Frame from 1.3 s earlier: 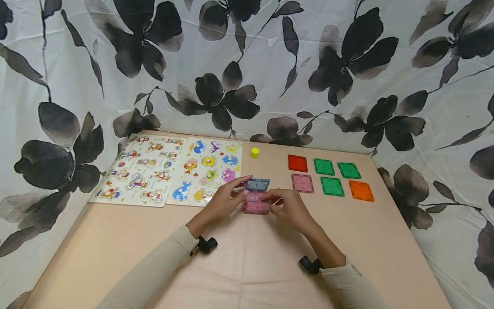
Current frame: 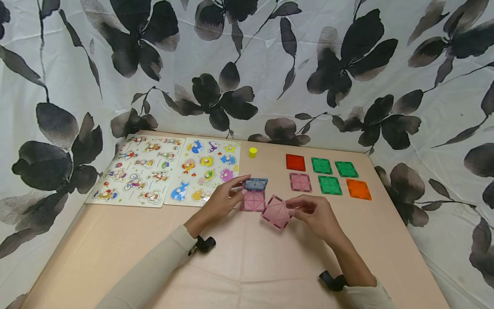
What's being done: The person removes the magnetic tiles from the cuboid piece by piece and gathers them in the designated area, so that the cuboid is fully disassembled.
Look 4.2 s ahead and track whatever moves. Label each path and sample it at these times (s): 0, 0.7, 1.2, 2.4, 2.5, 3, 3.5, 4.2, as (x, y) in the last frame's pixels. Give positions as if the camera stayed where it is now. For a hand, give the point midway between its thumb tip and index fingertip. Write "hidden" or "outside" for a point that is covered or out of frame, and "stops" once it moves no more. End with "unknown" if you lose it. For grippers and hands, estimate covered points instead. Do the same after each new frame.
pink square magnetic tile: (277, 213) (298, 207) (293, 206) hidden hidden (291, 208) stops
blue square magnetic tile: (255, 184) (255, 184) (255, 184) (255, 183) (255, 184) (255, 184) (258, 180) (287, 178)
right hand: (288, 210) (311, 208) (306, 209) (263, 188) (262, 185) (262, 181) (267, 175) (298, 179)

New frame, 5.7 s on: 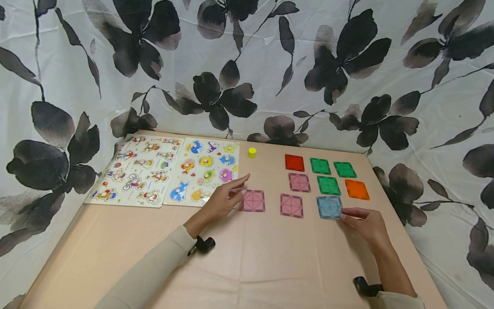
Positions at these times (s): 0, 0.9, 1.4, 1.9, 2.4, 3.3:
pink square magnetic tile: (253, 201) (253, 201) (253, 201) (253, 201) (266, 200) (319, 198)
pink square magnetic tile: hidden (242, 193) (239, 195) (238, 196) (243, 194) (258, 198)
left hand: (246, 184) (246, 186) (243, 191) (239, 194) (240, 195) (255, 200)
right hand: (342, 214) (285, 200) (253, 202) (250, 202) (263, 202) (318, 202)

